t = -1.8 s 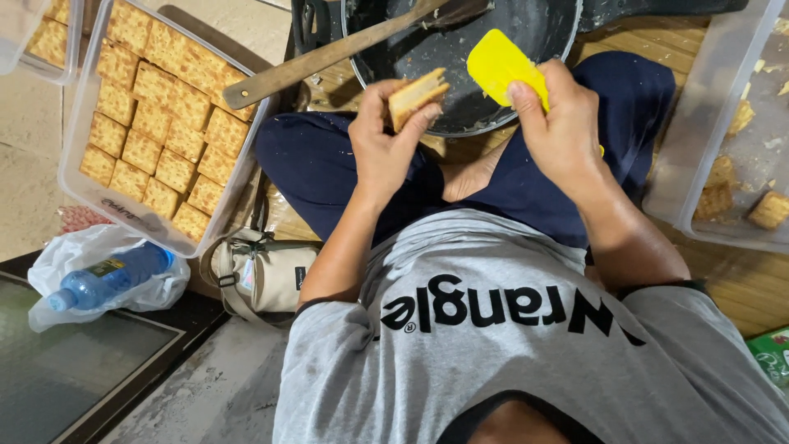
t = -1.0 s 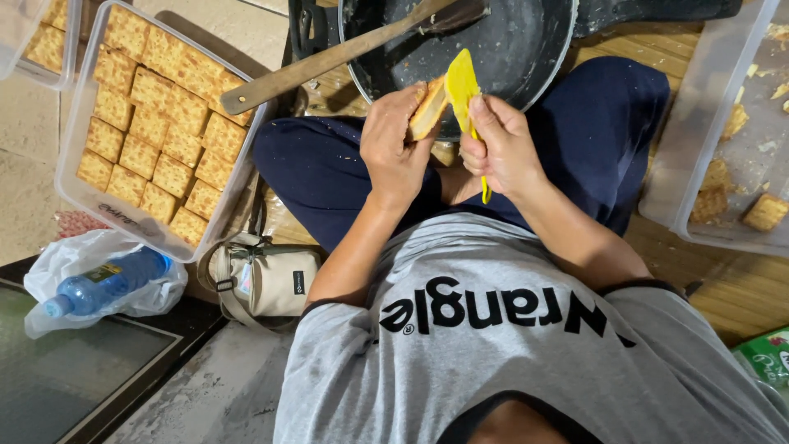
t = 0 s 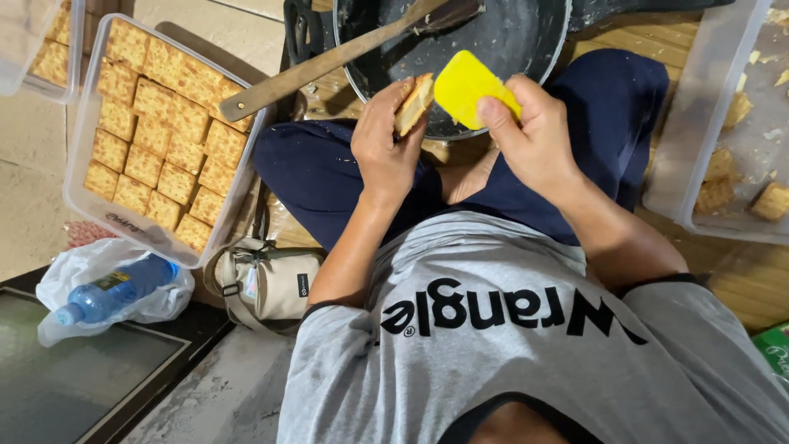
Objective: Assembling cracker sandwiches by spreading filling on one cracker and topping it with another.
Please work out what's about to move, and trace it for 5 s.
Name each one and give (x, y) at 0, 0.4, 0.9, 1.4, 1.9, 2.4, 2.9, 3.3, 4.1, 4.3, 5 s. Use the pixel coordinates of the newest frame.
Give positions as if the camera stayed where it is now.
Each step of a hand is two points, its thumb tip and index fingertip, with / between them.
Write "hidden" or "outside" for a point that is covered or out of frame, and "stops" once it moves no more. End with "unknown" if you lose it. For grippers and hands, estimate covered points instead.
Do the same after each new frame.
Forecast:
cracker sandwich with filling: (414, 105) (417, 117) (422, 112) (424, 112) (419, 111) (418, 100) (423, 108) (425, 112) (429, 112) (431, 119) (410, 103)
yellow silicone spatula: (483, 99) (472, 106) (482, 94) (467, 105) (470, 106) (503, 79) (468, 112) (458, 116) (474, 120) (489, 110) (492, 116)
left hand: (424, 117)/(407, 87) (430, 118)/(417, 93) (432, 123)/(419, 95) (440, 122)/(420, 89) (435, 120)/(420, 91) (427, 114)/(401, 91) (434, 125)/(419, 92) (438, 113)/(426, 97) (436, 130)/(426, 95) (440, 120)/(430, 102) (428, 117)/(405, 92)
right hand: (487, 107)/(500, 118) (471, 110)/(492, 112) (484, 100)/(501, 116) (475, 112)/(485, 127) (476, 114)/(489, 127) (506, 88)/(515, 100) (475, 109)/(476, 125) (468, 111)/(464, 132) (477, 128)/(492, 131) (493, 112)/(513, 122) (493, 105)/(497, 133)

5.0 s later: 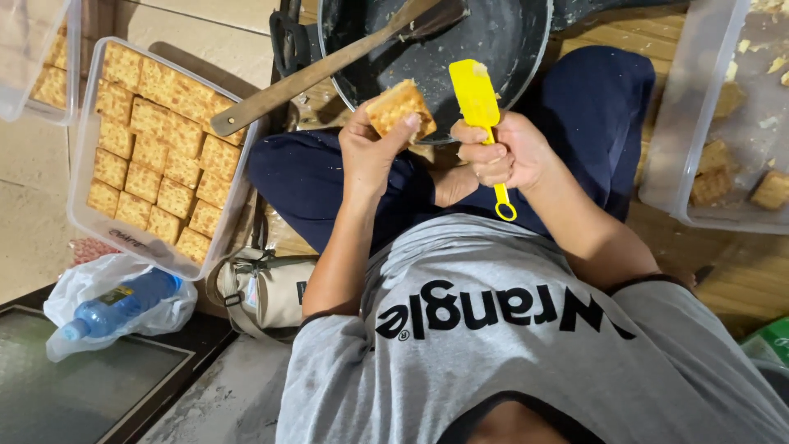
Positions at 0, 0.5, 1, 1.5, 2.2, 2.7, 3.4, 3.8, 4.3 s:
cracker sandwich with filling: (399, 110) (416, 113) (415, 106) (412, 111) (402, 109) (413, 113) (417, 129) (417, 123) (408, 129)
yellow silicone spatula: (481, 117) (456, 108) (486, 98) (486, 96) (491, 86) (484, 109) (474, 113) (490, 103) (483, 106)
left hand: (417, 122)/(394, 100) (430, 115)/(413, 97) (415, 124)/(403, 90) (412, 125)/(407, 97) (410, 123)/(381, 79) (421, 132)/(410, 98) (430, 134)/(418, 111) (431, 138)/(415, 110) (398, 130)/(413, 112)
right hand: (481, 107)/(487, 134) (466, 107)/(465, 124) (488, 110)/(496, 112) (489, 105)/(504, 101) (497, 96)/(506, 107) (486, 116)/(500, 111) (479, 117)/(495, 113) (494, 108)/(509, 104) (490, 106)/(502, 122)

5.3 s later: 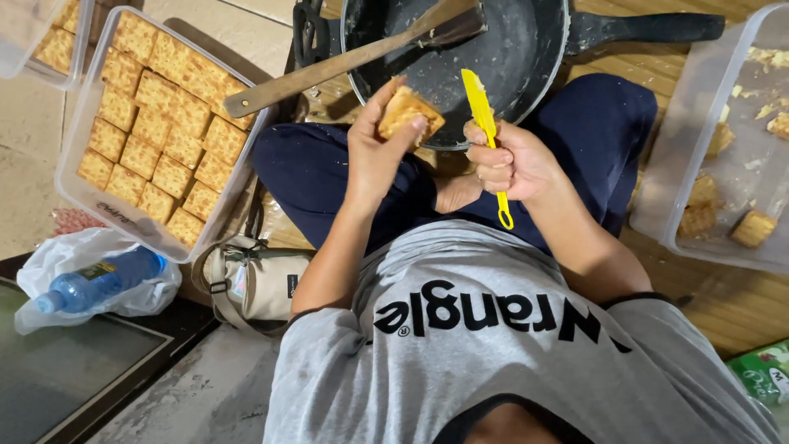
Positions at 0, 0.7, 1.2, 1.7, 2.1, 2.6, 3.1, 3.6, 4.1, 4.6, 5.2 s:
cracker sandwich with filling: (411, 116) (422, 121) (424, 108) (432, 116) (431, 119) (429, 119) (434, 123) (429, 119) (402, 114) (417, 119) (411, 105)
yellow silicone spatula: (485, 126) (466, 117) (478, 126) (494, 113) (485, 120) (490, 113) (486, 120) (518, 98) (524, 89) (468, 94) (472, 96)
left hand: (427, 118)/(395, 78) (433, 116)/(423, 109) (429, 106)/(420, 93) (436, 111)/(429, 99) (440, 113)/(432, 103) (450, 125)/(426, 105) (452, 130)/(435, 109) (433, 136)/(410, 103) (386, 115)/(401, 104) (403, 118)/(420, 111) (403, 116)/(398, 100)
right hand: (489, 112)/(487, 139) (472, 115)/(471, 134) (477, 132)/(492, 132) (490, 121)/(507, 124) (484, 127)/(503, 130) (498, 115)/(497, 130) (492, 123)/(494, 139) (521, 107)/(530, 118) (513, 115)/(524, 105) (437, 137)/(455, 97) (440, 124)/(455, 97)

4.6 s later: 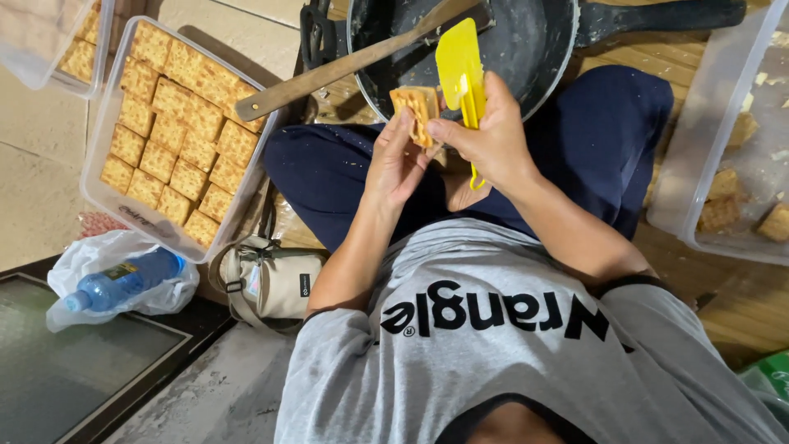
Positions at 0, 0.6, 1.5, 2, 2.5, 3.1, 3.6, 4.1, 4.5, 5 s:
cracker sandwich with filling: (417, 113) (411, 101) (432, 101) (444, 105) (366, 99) (366, 109) (382, 119) (390, 123) stops
yellow silicone spatula: (466, 86) (471, 88) (492, 95) (487, 80) (473, 95) (436, 104) (450, 94) (451, 82) (436, 88) (444, 82)
left hand: (403, 113)/(421, 106) (404, 111)/(399, 96) (441, 120)/(389, 77) (433, 130)/(420, 102) (343, 104)/(365, 97) (346, 116)/(366, 111) (364, 120)/(383, 119) (370, 118)/(392, 126) stops
right hand: (436, 131)/(453, 90) (439, 118)/(454, 90) (467, 110)/(491, 97) (485, 88)/(488, 84) (475, 102)/(474, 100) (436, 110)/(443, 103) (444, 98)/(462, 92) (469, 80)/(448, 79) (456, 74)/(434, 87) (461, 77)/(439, 80)

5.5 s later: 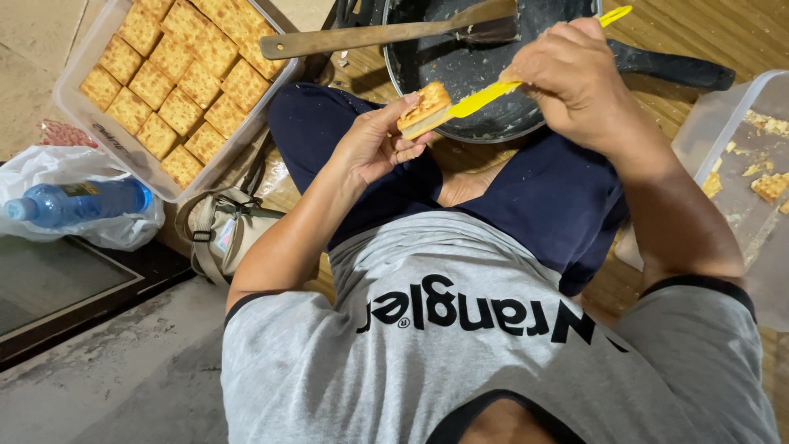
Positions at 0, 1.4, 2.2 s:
cracker sandwich with filling: (424, 111) (431, 139) (106, 43)
yellow silicone spatula: (510, 85) (503, 62) (469, 118)
left hand: (410, 98)/(423, 114) (427, 154)/(425, 117) (90, 61)/(100, 73)
right hand: (526, 83)/(508, 82) (505, 79)/(504, 75) (473, 120)/(473, 122)

